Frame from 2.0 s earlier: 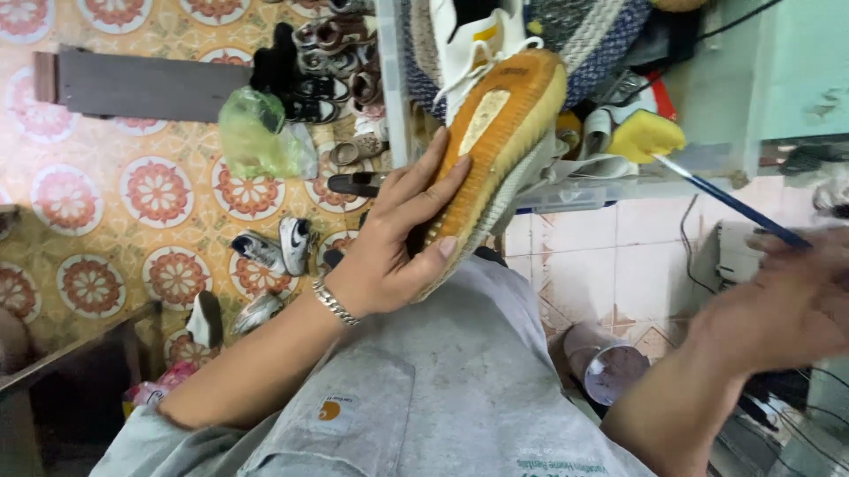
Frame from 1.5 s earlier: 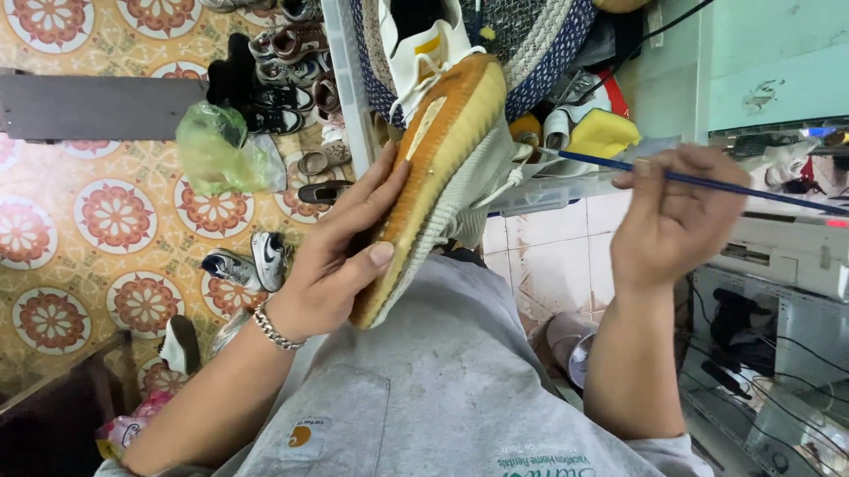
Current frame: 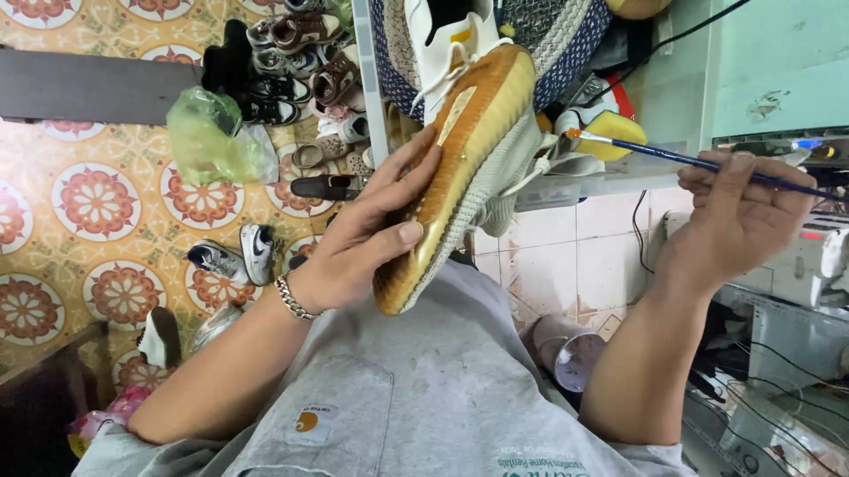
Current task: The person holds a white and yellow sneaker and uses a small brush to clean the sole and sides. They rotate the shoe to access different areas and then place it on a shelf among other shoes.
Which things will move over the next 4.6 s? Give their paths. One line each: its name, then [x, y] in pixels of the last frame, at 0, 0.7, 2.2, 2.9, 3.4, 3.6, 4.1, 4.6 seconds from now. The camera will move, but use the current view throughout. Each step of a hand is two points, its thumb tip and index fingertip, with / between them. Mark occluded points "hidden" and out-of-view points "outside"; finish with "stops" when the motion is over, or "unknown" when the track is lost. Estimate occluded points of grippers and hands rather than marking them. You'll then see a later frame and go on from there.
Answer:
blue-handled paintbrush: [706, 164] [685, 187] [566, 307] [565, 306] [561, 316] [564, 304] [553, 314] [562, 308]
right hand: [747, 154]/[752, 165] [777, 219]/[765, 205] [644, 313]/[597, 329] [604, 307]/[594, 304] [604, 292]/[604, 361] [627, 321]/[622, 329] [639, 366]/[592, 327] [598, 358]/[596, 313]

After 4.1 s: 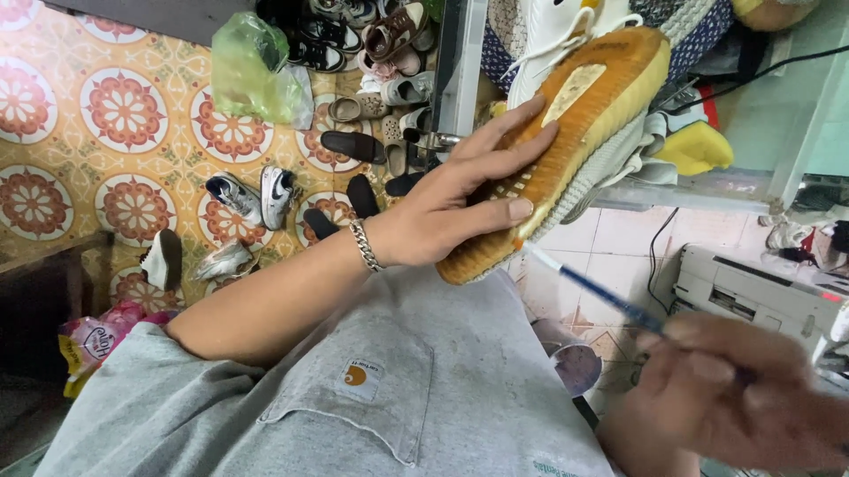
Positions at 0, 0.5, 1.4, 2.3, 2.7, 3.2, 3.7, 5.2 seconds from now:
knit sneaker with orange-yellow sole: [568, 152] [568, 153] [573, 152] [583, 158] [583, 159] [602, 154] [623, 155] [597, 157]
blue-handled paintbrush: [637, 314] [638, 311] [669, 326] [701, 323] [700, 339] [848, 310] [847, 333] [699, 140]
left hand: [526, 206]/[554, 131] [526, 205]/[553, 130] [532, 205]/[559, 130] [528, 259]/[561, 132] [525, 278]/[566, 137] [534, 282]/[578, 138] [558, 275]/[596, 140] [546, 261]/[570, 131]
right hand: [732, 384]/[680, 335] [672, 368]/[674, 322] [706, 327]/[750, 380] [731, 315]/outside [703, 320]/[773, 375] outside outside [664, 125]/[670, 129]

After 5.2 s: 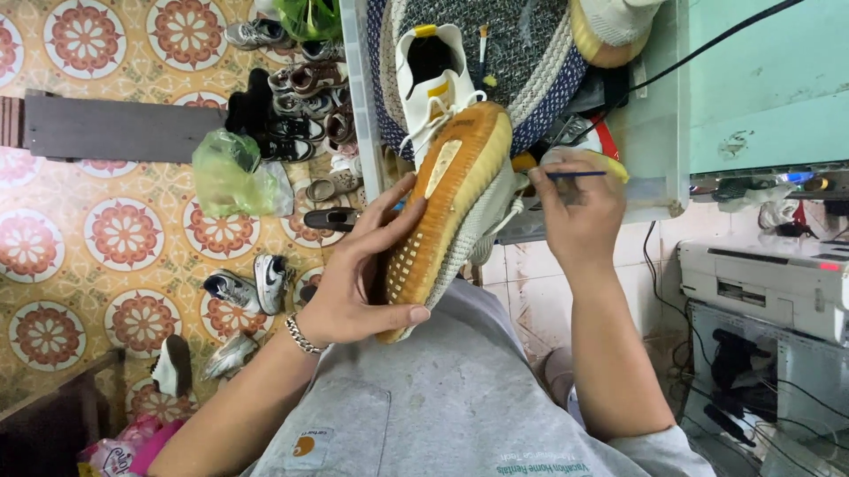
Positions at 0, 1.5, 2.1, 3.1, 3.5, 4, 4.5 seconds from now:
blue-handled paintbrush: [568, 174] [660, 218] [572, 318] [575, 324] [510, 390] [531, 390] [704, 270]
left hand: [429, 314]/[423, 202] [395, 288]/[407, 214] [400, 291]/[408, 218] [402, 292]/[410, 218] [403, 295]/[411, 217] [402, 291]/[410, 217] [409, 296]/[416, 215]
right hand: [536, 168]/[544, 169] [761, 267]/[738, 255] [628, 323]/[637, 335] [677, 398]/[625, 351] [529, 444]/[542, 440] [542, 424]/[564, 425] [782, 339]/[778, 353]

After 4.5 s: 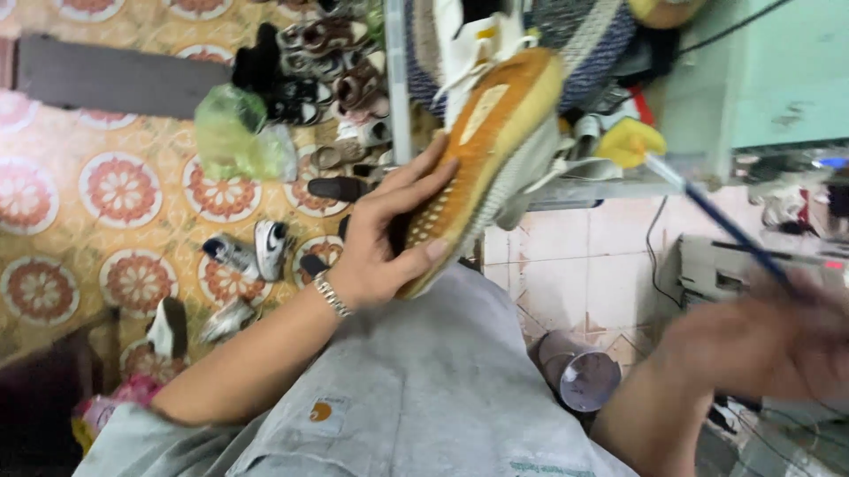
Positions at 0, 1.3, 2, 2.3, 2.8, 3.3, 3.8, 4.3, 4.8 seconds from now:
knit sneaker with orange-yellow sole: [486, 170] [482, 164] [489, 166] [489, 165] [471, 169] [467, 172] [466, 172] [468, 173] [473, 171]
blue-handled paintbrush: [743, 241] [655, 142] [726, 171] [729, 180] [653, 268] [600, 314] [572, 337] [609, 297] [615, 262]
left hand: [444, 244]/[453, 161] [423, 229]/[424, 183] [430, 244]/[433, 225] [421, 244]/[415, 199] [412, 244]/[422, 209] stops
right hand: [822, 313]/[815, 328] [626, 131]/[630, 133] [728, 156]/[724, 161] [733, 165]/[727, 172] [777, 307]/[734, 308] [641, 336]/[662, 332] [584, 380]/[609, 369] [713, 369]/[649, 321] [686, 285]/[674, 275]

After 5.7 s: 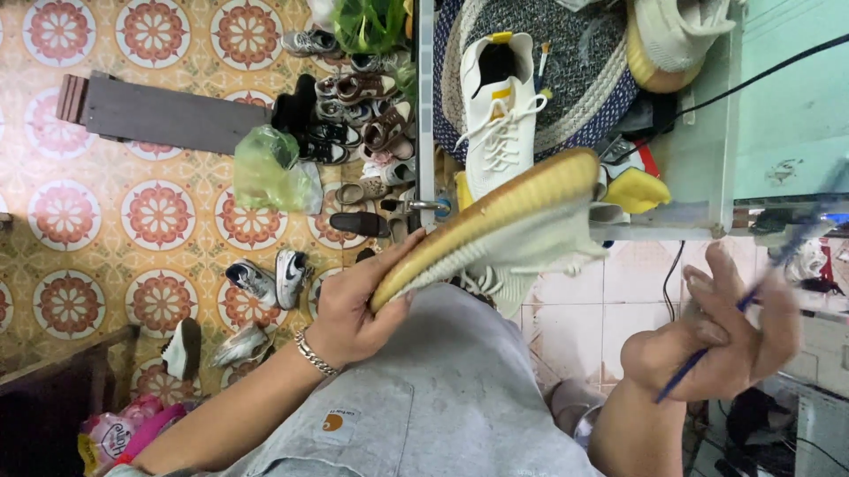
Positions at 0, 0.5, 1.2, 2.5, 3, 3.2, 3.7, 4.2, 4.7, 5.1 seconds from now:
knit sneaker with orange-yellow sole: [497, 232] [502, 282] [501, 239] [518, 187] [511, 192] [512, 193] [501, 184] [494, 190] stops
blue-handled paintbrush: [756, 288] [709, 274] [734, 360] [687, 308] [684, 310] [665, 304] [644, 285] [635, 280] [677, 297] [731, 254]
left hand: [407, 292]/[409, 241] [387, 350]/[401, 277] [392, 243]/[390, 236] [480, 268]/[486, 188] [472, 273]/[476, 188] [475, 276]/[475, 188] [474, 252]/[436, 172] [457, 224]/[442, 173] [471, 231]/[444, 172] [472, 236]/[447, 176]
right hand: [719, 331]/[720, 281] [539, 351]/[658, 258] [537, 329]/[617, 321] [496, 344]/[536, 309] [491, 344]/[535, 306] [491, 340]/[535, 300] [496, 322]/[532, 280] [513, 333]/[538, 272] [668, 353]/[662, 307] [816, 330]/[765, 266]

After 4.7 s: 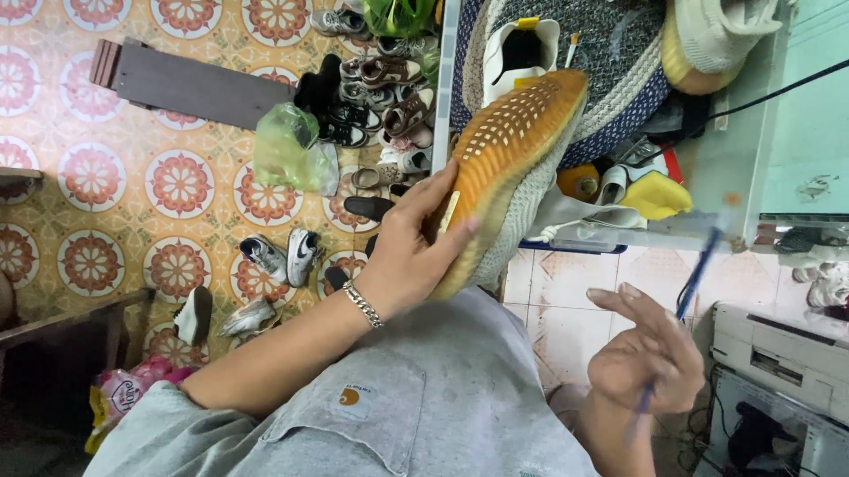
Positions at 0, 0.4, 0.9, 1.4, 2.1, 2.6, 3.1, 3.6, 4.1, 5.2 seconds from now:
blue-handled paintbrush: [683, 307] [747, 268] [752, 245] [720, 212] [626, 185] [736, 205] [721, 212] [643, 248] [632, 264] [632, 284]
left hand: [475, 223]/[454, 161] [477, 228]/[457, 166] [470, 213]/[464, 207] [473, 220]/[476, 212] [466, 215]/[472, 211] [467, 211]/[474, 211] [467, 209]/[471, 219] [466, 208]/[464, 229] [466, 210]/[466, 224] [462, 211]/[458, 227]
right hand: [667, 364]/[666, 316] [829, 355]/[782, 285] [740, 229]/[760, 239] [686, 197]/[705, 200] [598, 183]/[603, 181] [776, 200]/[784, 208] [757, 208]/[764, 220] [697, 242]/[715, 240] [654, 260]/[676, 276] [648, 278]/[666, 297]

